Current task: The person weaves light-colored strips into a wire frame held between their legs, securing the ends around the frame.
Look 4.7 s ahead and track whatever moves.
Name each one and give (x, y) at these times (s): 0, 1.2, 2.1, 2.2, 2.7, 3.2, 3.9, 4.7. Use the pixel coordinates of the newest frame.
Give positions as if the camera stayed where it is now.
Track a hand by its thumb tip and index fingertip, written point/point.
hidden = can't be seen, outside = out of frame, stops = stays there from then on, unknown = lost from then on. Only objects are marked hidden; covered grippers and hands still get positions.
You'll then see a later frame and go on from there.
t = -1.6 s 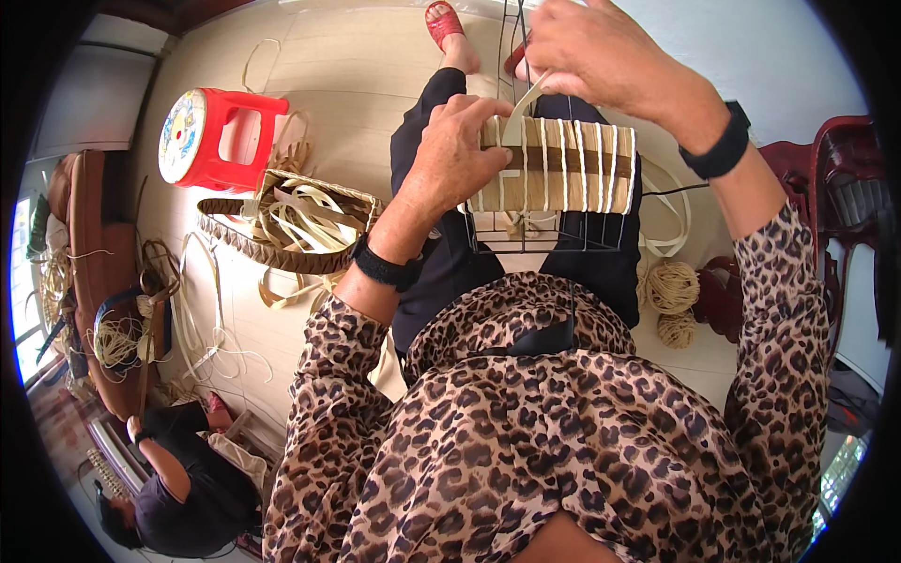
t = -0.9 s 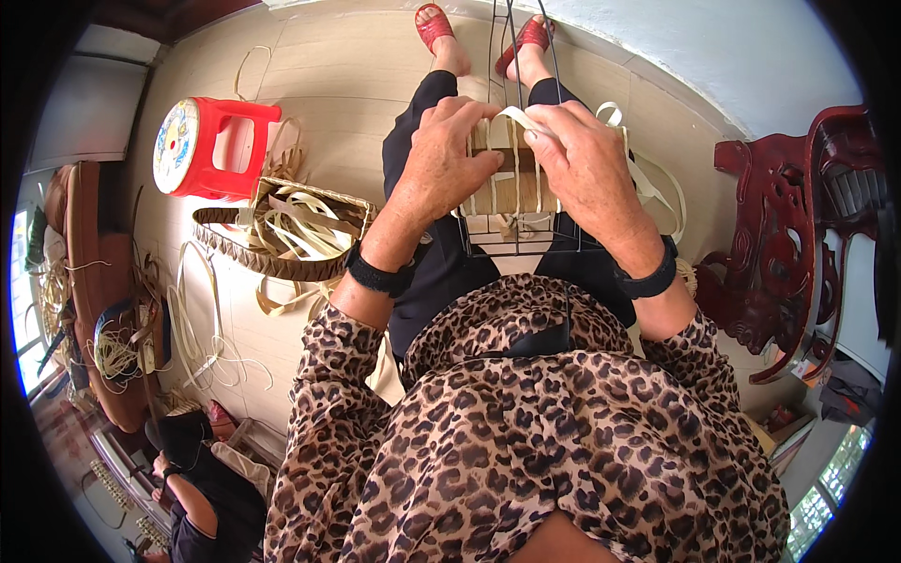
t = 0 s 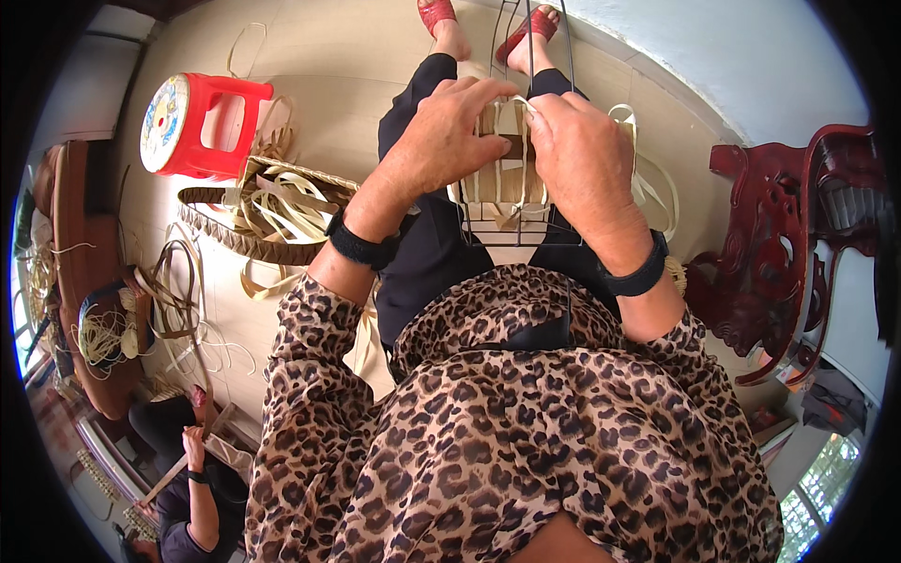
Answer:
long cream weaving strip: (522, 103) (524, 116) (522, 100) (520, 100) (518, 107) (522, 114) (519, 108) (541, 114)
left hand: (509, 130)/(518, 77) (511, 115)/(534, 94) (517, 116)/(518, 88) (515, 114)/(515, 84) (522, 112)/(518, 76) (513, 108)/(515, 102) (514, 137)/(515, 93) (520, 131)/(532, 94)
right hand: (541, 106)/(549, 106) (544, 112)/(550, 111) (543, 86)/(539, 78) (542, 86)/(533, 75) (543, 90)/(540, 84) (544, 101)/(553, 104) (543, 89)/(542, 86) (562, 108)/(561, 112)

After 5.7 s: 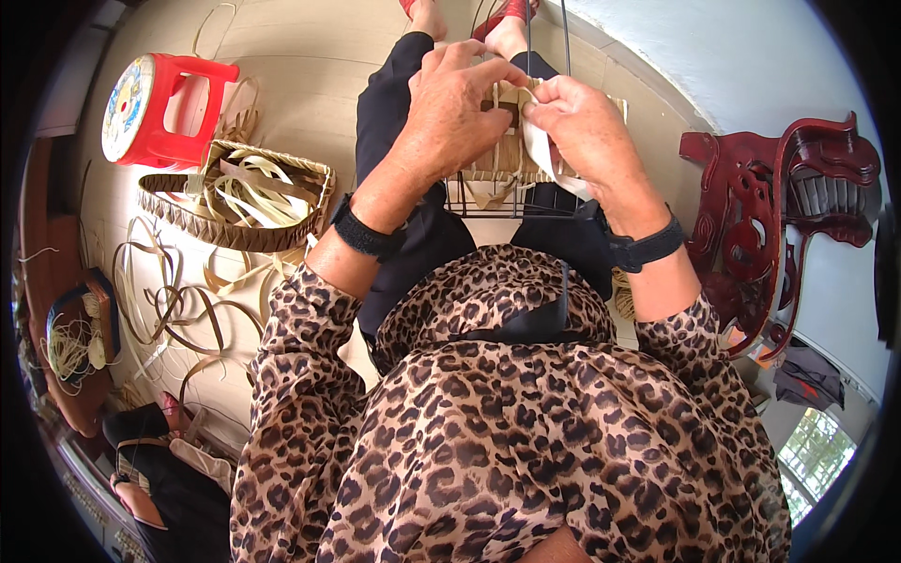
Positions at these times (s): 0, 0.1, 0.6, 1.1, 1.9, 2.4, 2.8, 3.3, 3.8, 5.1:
long cream weaving strip: (538, 146) (534, 145) (529, 120) (518, 144) (522, 161) (529, 160) (528, 156) (534, 171) (538, 202) (526, 149)
left hand: (510, 97)/(526, 65) (515, 87)/(524, 63) (518, 87)/(520, 74) (497, 120)/(487, 106) (540, 182)/(553, 203) (554, 191)/(552, 210) (550, 178)/(551, 194) (546, 164)/(543, 176) (529, 172)/(542, 177) (536, 188)/(535, 189)
right hand: (534, 92)/(532, 89) (528, 100)/(531, 98) (546, 128)/(555, 134) (535, 121)/(537, 134) (529, 123)/(532, 140) (560, 145)/(564, 158) (531, 284)/(529, 250) (580, 240)/(558, 253) (633, 241)/(628, 230) (550, 149)/(544, 165)

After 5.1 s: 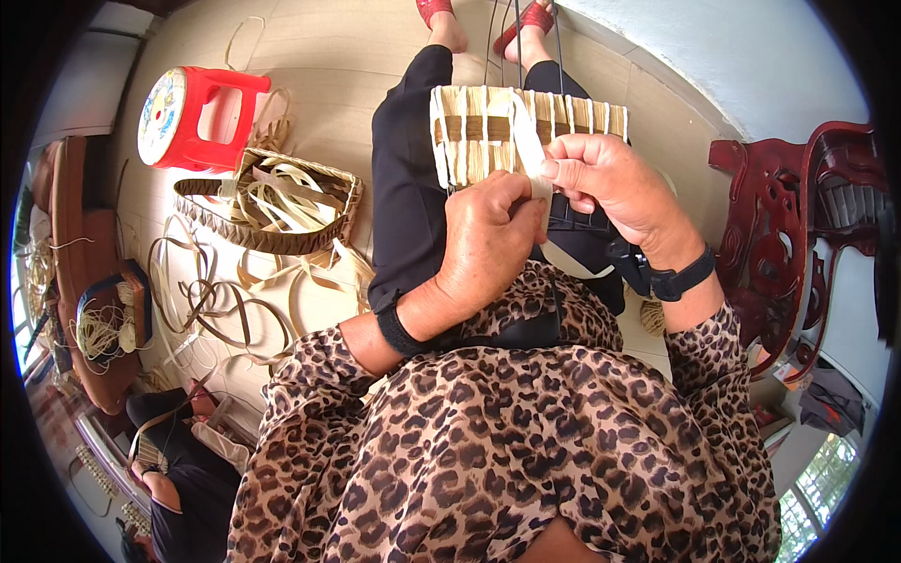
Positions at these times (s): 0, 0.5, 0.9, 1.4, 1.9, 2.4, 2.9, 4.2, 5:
long cream weaving strip: (532, 152) (533, 155) (539, 160) (539, 147) (547, 145) (549, 140) (550, 138) (556, 108) (535, 76)
left hand: (544, 190)/(544, 191) (555, 168)/(551, 188) (557, 164)/(555, 187) (549, 154)/(559, 177) (552, 145)/(561, 177) (567, 153)/(564, 173) (566, 147)/(562, 169) (517, 75)/(500, 80) (510, 96)/(497, 90)
right hand: (552, 151)/(550, 167) (569, 223)/(586, 205) (598, 226)/(593, 214) (583, 173)/(570, 166) (604, 161)/(601, 142) (571, 138)/(572, 125) (584, 126)/(595, 101) (569, 97)/(579, 110) (556, 72)/(552, 75)

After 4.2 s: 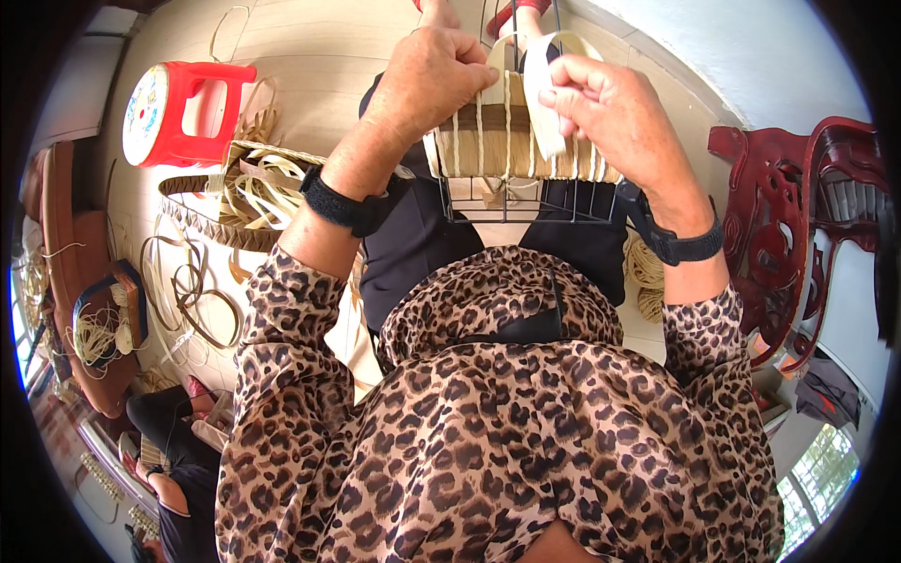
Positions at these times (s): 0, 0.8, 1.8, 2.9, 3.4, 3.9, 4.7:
long cream weaving strip: (542, 91) (519, 58) (504, 61) (507, 57) (514, 71) (518, 70) (513, 79)
left hand: (501, 58)/(483, 64) (494, 80)/(480, 74) (484, 77)/(468, 53) (459, 113)/(455, 34) (475, 111)/(468, 42) (472, 108)/(482, 46) (474, 110)/(488, 58)
right hand: (555, 80)/(566, 93) (541, 54)/(537, 57) (517, 40)/(519, 48) (527, 28)/(516, 29) (530, 57)/(533, 61) (529, 41)/(527, 48) (518, 52)/(511, 61)

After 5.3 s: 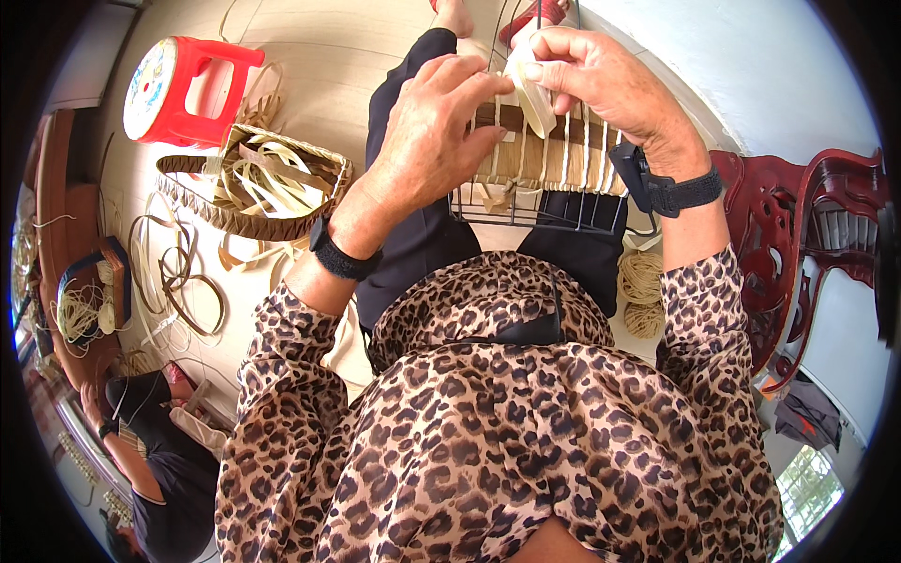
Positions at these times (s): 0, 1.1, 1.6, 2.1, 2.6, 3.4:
long cream weaving strip: (529, 84) (533, 84) (538, 85) (551, 71) (546, 63) (554, 50)
left hand: (497, 114)/(515, 71) (520, 108)/(513, 86) (524, 111)/(522, 86) (523, 111)/(511, 86) (517, 102)/(527, 48) (519, 101)/(563, 85)
right hand: (540, 58)/(533, 64) (541, 61)/(529, 57) (547, 59)/(536, 56) (570, 49)/(559, 46) (570, 48)/(560, 44) (565, 60)/(557, 47)

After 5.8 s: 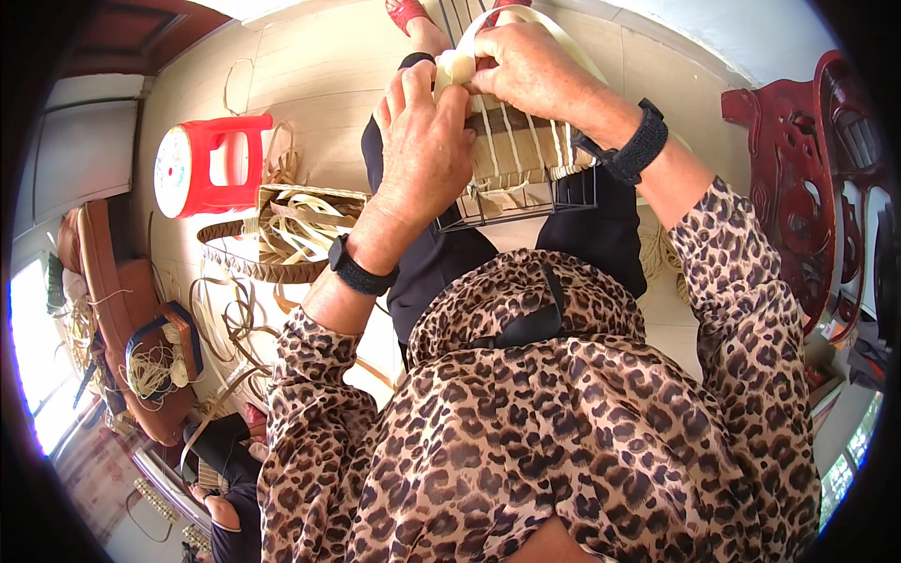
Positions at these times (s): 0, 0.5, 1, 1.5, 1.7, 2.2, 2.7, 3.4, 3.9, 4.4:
partly woven wire basket frame: (504, 141) (508, 154) (505, 155) (499, 162) (490, 166) (493, 166) (496, 174) stops
long cream weaving strip: (459, 62) (463, 77) (448, 78) (440, 87) (443, 97) (456, 100) (458, 108) (466, 113) stops
left hand: (471, 122)/(473, 94) (481, 139)/(471, 118) (470, 139)/(472, 138) (475, 146)/(471, 152) (473, 150)/(470, 149) (475, 150)/(473, 151) (466, 105)/(454, 72) (467, 108)/(465, 74) (461, 91)/(437, 82) (470, 112)/(447, 105)
right hand: (480, 61)/(476, 41) (481, 78)/(477, 58) (470, 83)/(469, 66) (464, 105)/(475, 82) (463, 99)/(474, 82) (482, 108)/(492, 98) (488, 118)/(497, 106) (502, 116)/(504, 104) (501, 116)/(506, 106) (504, 118)/(509, 115)

